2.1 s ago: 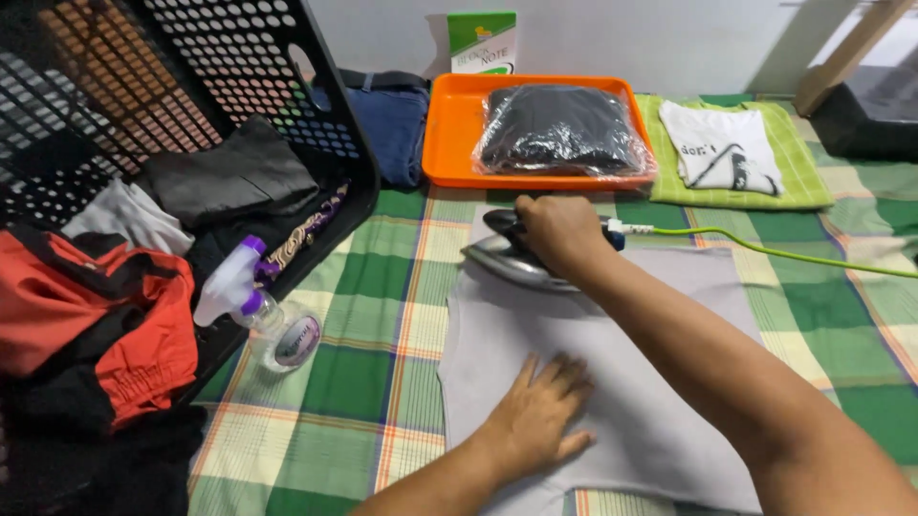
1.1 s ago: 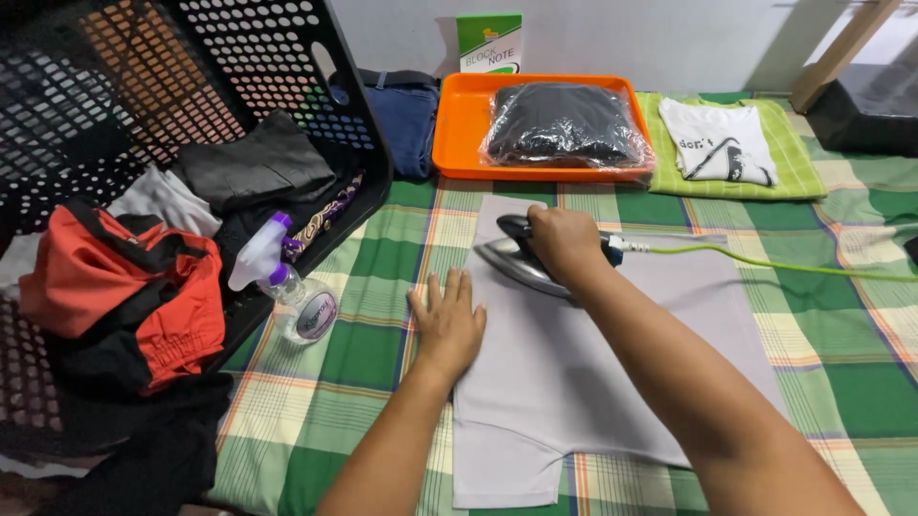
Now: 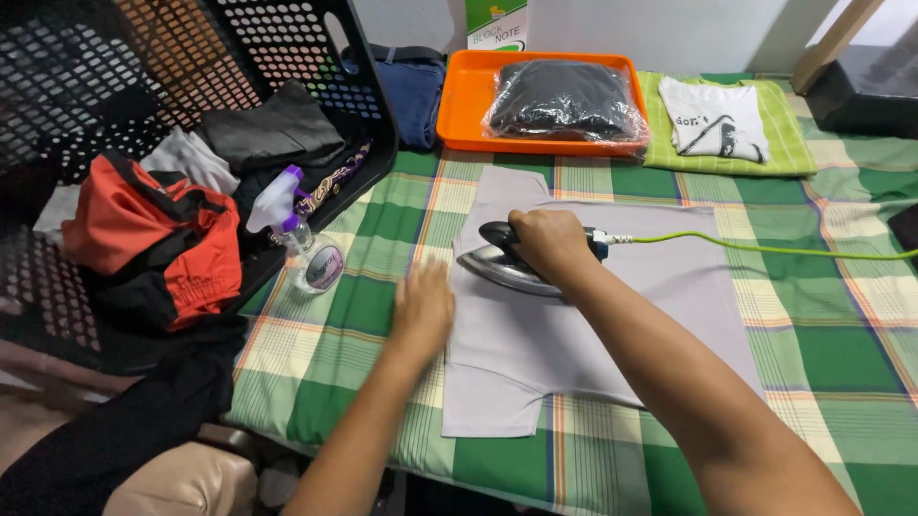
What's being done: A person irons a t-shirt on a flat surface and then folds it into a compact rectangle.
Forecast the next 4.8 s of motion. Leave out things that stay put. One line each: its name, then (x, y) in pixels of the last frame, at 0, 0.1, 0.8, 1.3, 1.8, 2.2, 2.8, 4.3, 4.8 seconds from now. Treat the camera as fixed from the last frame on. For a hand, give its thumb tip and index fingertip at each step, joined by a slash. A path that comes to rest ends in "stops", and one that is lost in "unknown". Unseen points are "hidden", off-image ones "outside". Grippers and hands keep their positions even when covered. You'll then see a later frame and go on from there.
black and silver clothes iron: (525, 259) (523, 262) (519, 292) (532, 324) (530, 328) (547, 306) (535, 327) (510, 413) (634, 459)
left hand: (448, 292)/(444, 265) (480, 353)/(466, 316) (487, 455)/(463, 399) (485, 453)/(463, 402) (482, 454)/(462, 404) (480, 454)/(461, 410) (439, 324)/(449, 298) (451, 320)/(447, 295) (482, 342)/(469, 306)
right hand: (522, 248)/(519, 226) (519, 242)/(519, 229) (514, 267)/(518, 266) (524, 303)/(530, 298) (524, 309)/(527, 303) (544, 279)/(547, 277) (530, 316)/(527, 294) (515, 388)/(509, 391) (627, 454)/(627, 407)

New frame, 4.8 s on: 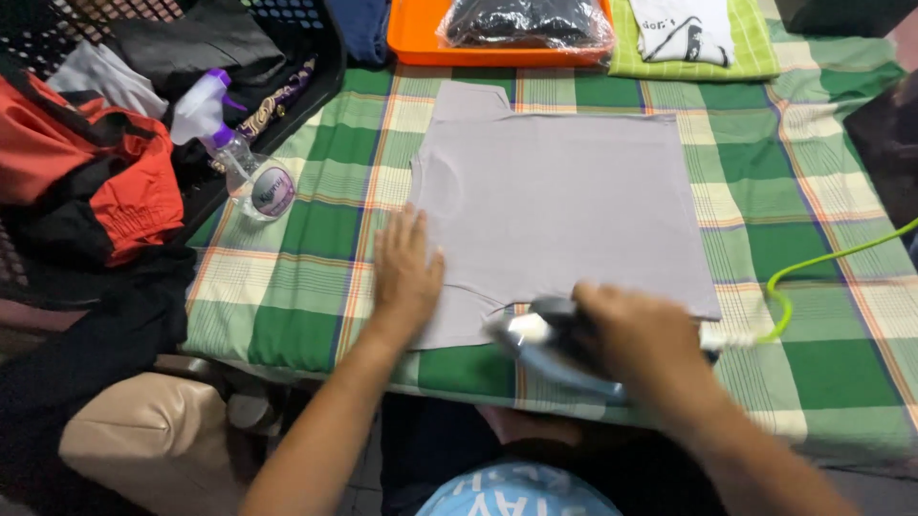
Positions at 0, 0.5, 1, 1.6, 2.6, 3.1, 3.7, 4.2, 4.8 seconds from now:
black and silver clothes iron: (588, 348) (567, 259) (615, 270) (643, 258) (649, 140) (651, 221) (591, 229) (542, 131) (557, 222)
left hand: (442, 253)/(427, 218) (460, 289)/(437, 257) (477, 292)/(438, 259) (525, 273)/(480, 230) (531, 288)/(485, 234) (532, 289)/(486, 239) (535, 348)/(513, 283) (531, 349)/(508, 284) (504, 322)/(495, 284)
right hand: (582, 345)/(582, 302) (567, 257)/(553, 231) (615, 267)/(606, 237) (639, 246)/(634, 215) (641, 119)/(649, 103) (647, 211)/(643, 184) (584, 215)/(591, 199) (539, 113)/(540, 101) (546, 209)/(557, 195)

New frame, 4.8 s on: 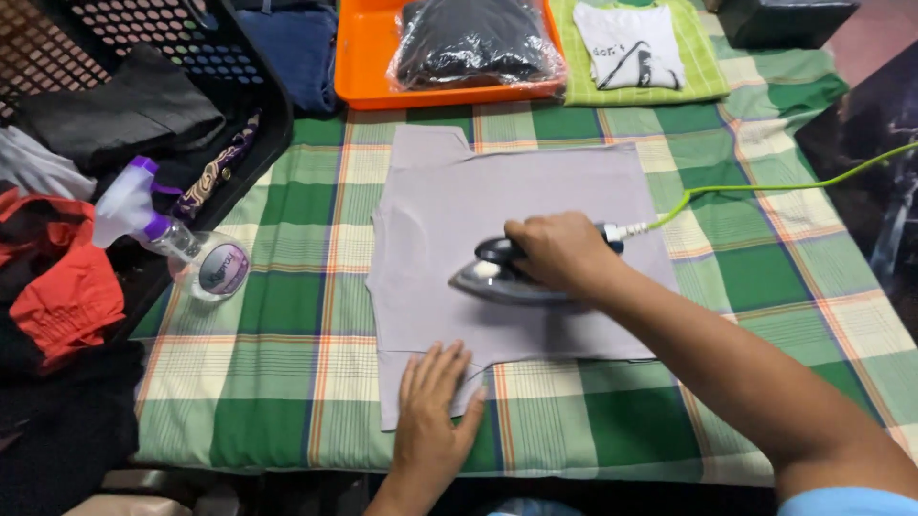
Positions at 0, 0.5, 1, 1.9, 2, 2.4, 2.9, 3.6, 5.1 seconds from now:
black and silver clothes iron: (528, 271) (623, 323) (518, 304) (452, 256) (440, 252) (426, 228) (450, 226) (451, 188) (631, 198)
left hand: (484, 392)/(470, 349) (497, 404)/(458, 345) (468, 428)/(421, 370) (464, 367)/(423, 319) (465, 358)/(423, 311) (459, 363)/(423, 314) (458, 353)/(423, 314) (440, 259)/(403, 232) (463, 196)/(426, 172)
right hand: (516, 259)/(525, 242) (619, 315)/(626, 295) (513, 291)/(514, 276) (438, 230)/(441, 225) (424, 231)/(431, 223) (426, 197)/(422, 203) (432, 204)/(442, 188) (447, 171)/(440, 155) (620, 176)/(626, 160)

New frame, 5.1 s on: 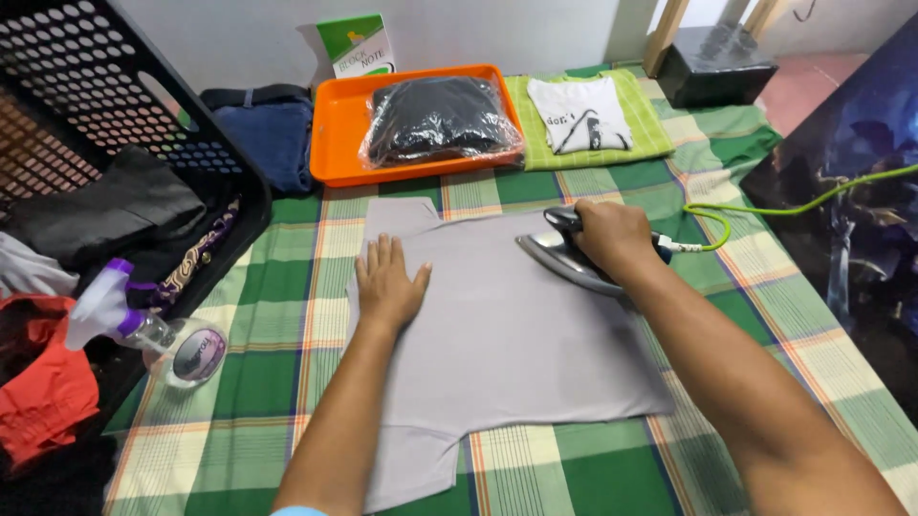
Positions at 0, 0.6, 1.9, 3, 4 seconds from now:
black and silver clothes iron: (591, 254) (497, 247) (608, 335) (587, 374) (633, 380)
left hand: (430, 264)/(396, 242) (417, 269)/(405, 243) (420, 271)/(395, 248) (434, 361)/(399, 328) (434, 360)/(401, 327)
right hand: (578, 234)/(582, 219) (490, 235)/(484, 214) (611, 333)/(598, 312) (584, 368)/(571, 345) (639, 374)/(628, 345)

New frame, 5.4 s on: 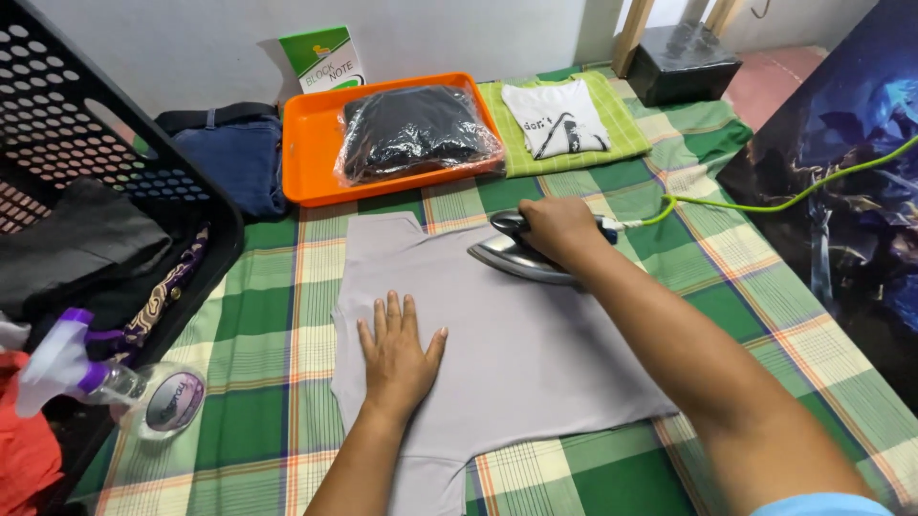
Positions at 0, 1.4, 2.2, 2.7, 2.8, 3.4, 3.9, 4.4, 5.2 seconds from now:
black and silver clothes iron: (536, 248) (776, 324) stops
light gray t-shirt: (491, 333) (491, 333) (491, 333) (488, 338) (488, 337) (488, 336) (486, 336) (478, 289) (477, 289)
left hand: (444, 330)/(407, 298) (427, 485)/(383, 435) outside outside outside/(399, 512) outside/(410, 511) (401, 513)/(406, 492) (380, 289)/(360, 297) (342, 364)/(346, 364)
right hand: (527, 232)/(534, 224) (661, 417)/(654, 379) (655, 429)/(639, 405) (648, 405)/(644, 397) (652, 405)/(647, 395) (656, 407)/(655, 399) (656, 407)/(651, 395) (605, 283)/(607, 281) (615, 310)/(621, 309)

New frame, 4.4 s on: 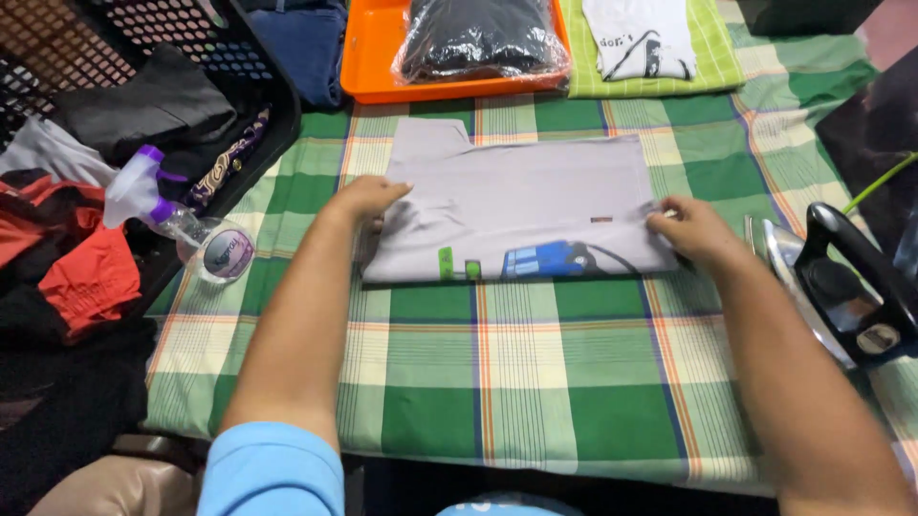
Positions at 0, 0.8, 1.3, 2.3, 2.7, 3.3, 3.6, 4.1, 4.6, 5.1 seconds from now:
left hand: (419, 188)/(400, 197) (373, 251)/(377, 254) (379, 256)/(374, 252) (375, 272)/(372, 274) (379, 273)/(375, 274) (489, 266)/(476, 225) (456, 259)/(413, 225) (479, 251)/(462, 208) (460, 245)/(414, 203) (482, 262)/(466, 216)
right hand: (648, 219)/(652, 219) (653, 250)/(661, 251) (652, 252)/(656, 250) (667, 263)/(670, 261) (666, 255)/(668, 247) (548, 280)/(549, 247) (591, 287)/(606, 244) (598, 286)/(618, 242) (599, 287)/(616, 241) (530, 294)/(532, 253)

